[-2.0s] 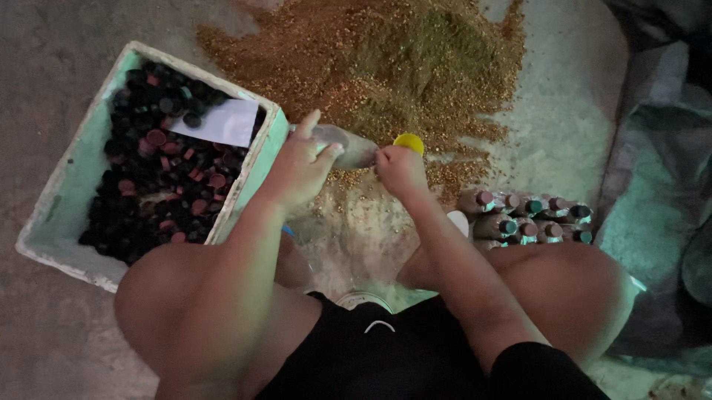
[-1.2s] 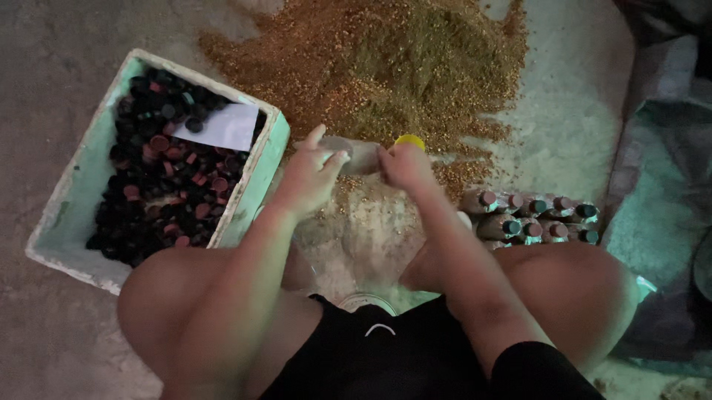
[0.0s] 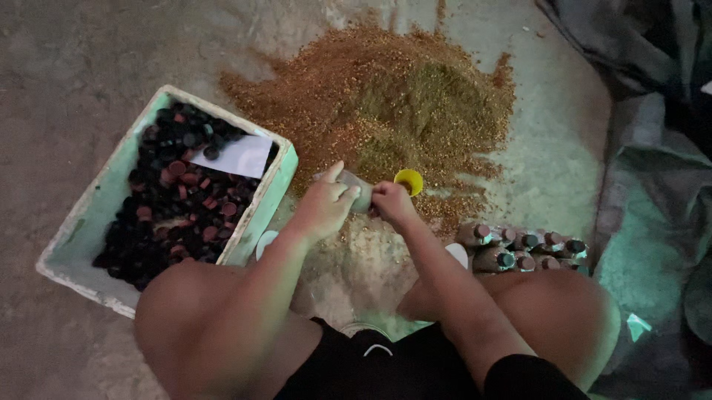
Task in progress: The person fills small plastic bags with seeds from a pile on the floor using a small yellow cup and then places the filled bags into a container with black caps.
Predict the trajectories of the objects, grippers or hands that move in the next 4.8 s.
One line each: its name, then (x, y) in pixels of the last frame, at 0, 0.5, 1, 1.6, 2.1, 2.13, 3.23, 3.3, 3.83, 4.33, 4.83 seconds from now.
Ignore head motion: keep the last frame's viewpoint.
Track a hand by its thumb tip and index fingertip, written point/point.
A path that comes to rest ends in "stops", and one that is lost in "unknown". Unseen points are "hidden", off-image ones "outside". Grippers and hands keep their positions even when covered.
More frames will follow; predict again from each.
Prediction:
small clear plastic bag: (355, 191) (355, 191) (355, 188) (368, 176) (381, 184) (379, 186) hidden hidden hidden (362, 208) (378, 211)
left hand: (356, 187)/(355, 193) (358, 191)/(354, 194) (358, 188)/(355, 196) (368, 221)/(338, 151) (381, 228)/(384, 182) (380, 226)/(382, 181) (323, 194)/(309, 182) (307, 188)/(295, 181) (313, 170)/(304, 164) (352, 192)/(342, 192) (364, 206)/(362, 202)
right hand: (371, 198)/(368, 196) (373, 198)/(369, 195) (370, 201)/(368, 184) (350, 208)/(360, 171) (365, 204)/(367, 163) (364, 208)/(368, 164) (369, 179)/(374, 200) (365, 183)/(374, 202) (351, 203)/(363, 210) (356, 210)/(369, 197) (394, 207)/(395, 211)

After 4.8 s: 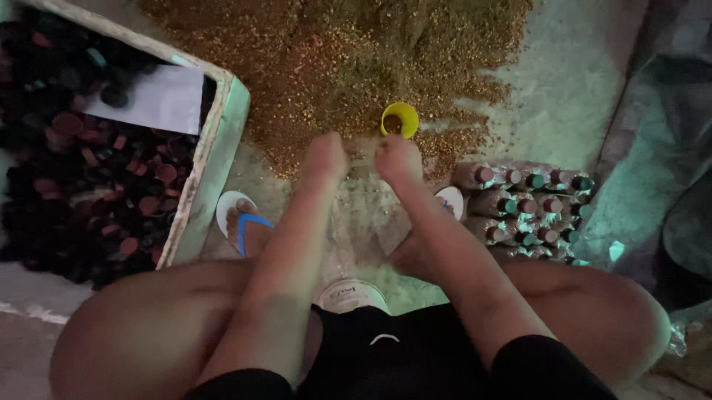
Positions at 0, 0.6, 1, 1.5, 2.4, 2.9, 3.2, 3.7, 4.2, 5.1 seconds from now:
small clear plastic bag: (362, 156) (368, 143) (369, 146) (375, 138) (355, 129) (369, 130) hidden hidden hidden (371, 149)
small yellow cup: (399, 121) (399, 121) (393, 117) (418, 137) (384, 95) (394, 118) (384, 124) (380, 122) (384, 126) (415, 121)
left hand: (344, 152)/(340, 145) (357, 129)/(357, 136) (356, 146)/(359, 142) (356, 139)/(356, 135) (349, 135)/(345, 120) (367, 137)/(365, 126) (365, 142)/(365, 133) (364, 146)/(362, 133) (365, 148)/(364, 137) (359, 133)/(353, 139)
right hand: (381, 150)/(381, 153) (398, 125)/(436, 115) (390, 134)/(412, 107) (407, 158)/(432, 148) (380, 107)/(399, 84) (404, 126)/(402, 95) (399, 120)/(390, 105) (404, 125)/(386, 104) (398, 129)/(383, 113) (412, 139)/(413, 145)

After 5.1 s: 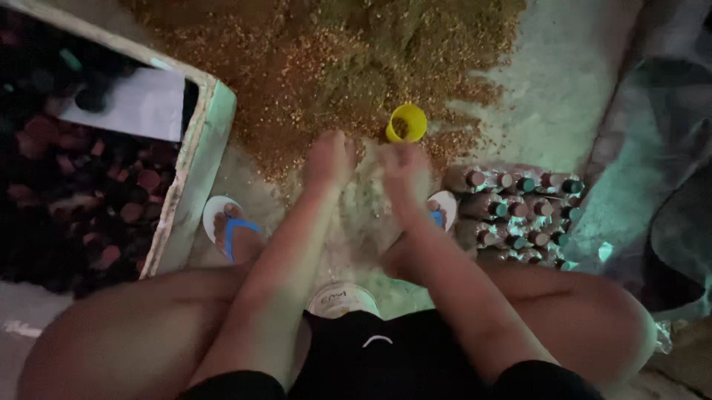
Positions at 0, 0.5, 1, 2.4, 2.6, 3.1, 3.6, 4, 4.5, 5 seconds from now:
small clear plastic bag: (362, 156) (350, 167) (348, 162) (345, 143) (344, 148) (344, 159) (339, 168) (343, 163) (350, 156) (343, 155)
left hand: (350, 140)/(344, 145) (336, 163)/(328, 171) (334, 155)/(324, 167) (295, 145)/(281, 139) (287, 145)/(274, 138) (347, 178)/(341, 158) (357, 184)/(345, 168) (286, 148)/(279, 133) (357, 181)/(353, 159) (353, 172)/(350, 142)
right hand: (403, 146)/(405, 152) (362, 148)/(369, 160) (351, 194)/(365, 138) (339, 126)/(343, 147) (327, 137)/(340, 155) (325, 149)/(335, 144) (353, 122)/(354, 153) (322, 140)/(337, 159) (330, 136)/(347, 134) (352, 114)/(352, 149)

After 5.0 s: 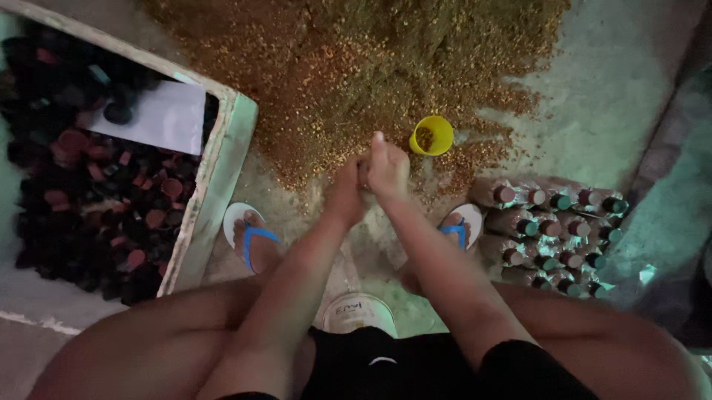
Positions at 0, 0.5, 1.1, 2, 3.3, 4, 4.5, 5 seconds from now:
small clear plastic bag: (364, 174) (367, 173) (371, 171) (373, 192) (372, 191) (378, 170) (374, 173) (370, 182)
left hand: (374, 190)/(372, 159) (304, 142)/(291, 124) (396, 189)/(376, 165) (373, 165)/(381, 176) (382, 169)/(378, 171) (382, 190)/(377, 151) (397, 197)/(368, 144) (376, 196)/(365, 160)
right hand: (374, 135)/(373, 170) (356, 142)/(371, 163) (371, 153)/(372, 132) (376, 161)/(381, 171) (378, 159)/(379, 172) (361, 183)/(370, 132) (367, 153)/(363, 150) (381, 137)/(373, 167)

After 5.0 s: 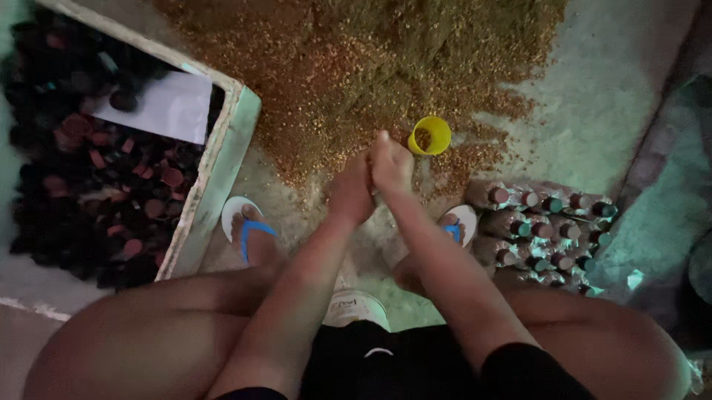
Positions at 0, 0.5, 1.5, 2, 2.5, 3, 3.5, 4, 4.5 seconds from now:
small clear plastic bag: (372, 178) (372, 176) (372, 170) (221, 140) (63, 224) (93, 254) (117, 257) (116, 265) (93, 241)
left hand: (377, 192)/(366, 156) (300, 126)/(282, 113) (366, 167)/(375, 140) (203, 130)/(215, 83) (34, 227)/(22, 202) (82, 256)/(83, 241) (101, 265)/(89, 256) (93, 269)/(86, 260) (74, 241)/(85, 219)
right hand: (383, 133)/(375, 163) (360, 145)/(371, 166) (366, 187)/(371, 121) (224, 182)/(211, 104) (217, 173)/(209, 164) (177, 200)/(183, 195) (169, 233)/(175, 228) (153, 215)/(153, 211) (149, 184)/(134, 182)

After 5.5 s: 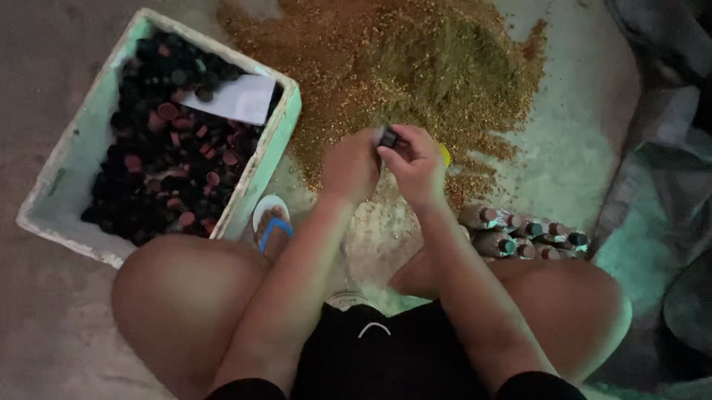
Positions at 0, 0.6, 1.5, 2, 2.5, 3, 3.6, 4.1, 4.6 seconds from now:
small clear plastic bag: (379, 144) (395, 161) (392, 163) (393, 160) (397, 166) (394, 170) (396, 169) (390, 179) (375, 184)
black plastic cap ring: (388, 138) (403, 152) (396, 157) (395, 155) (392, 172) (384, 175) (388, 177) (382, 181) (370, 187)
left hand: (382, 146)/(383, 148) (389, 163)/(390, 166) (386, 166)/(386, 170) (388, 170)/(386, 171) (401, 180)/(397, 153) (398, 171)/(400, 154) (402, 184)/(404, 163) (396, 194)/(396, 174) (372, 186)/(373, 168)
right hand: (381, 147)/(395, 123) (398, 159)/(402, 142) (395, 162)/(397, 146) (392, 158)/(401, 148) (387, 170)/(395, 159) (395, 163)/(405, 171) (395, 170)/(401, 170) (385, 188)/(383, 175) (374, 181)/(385, 186)

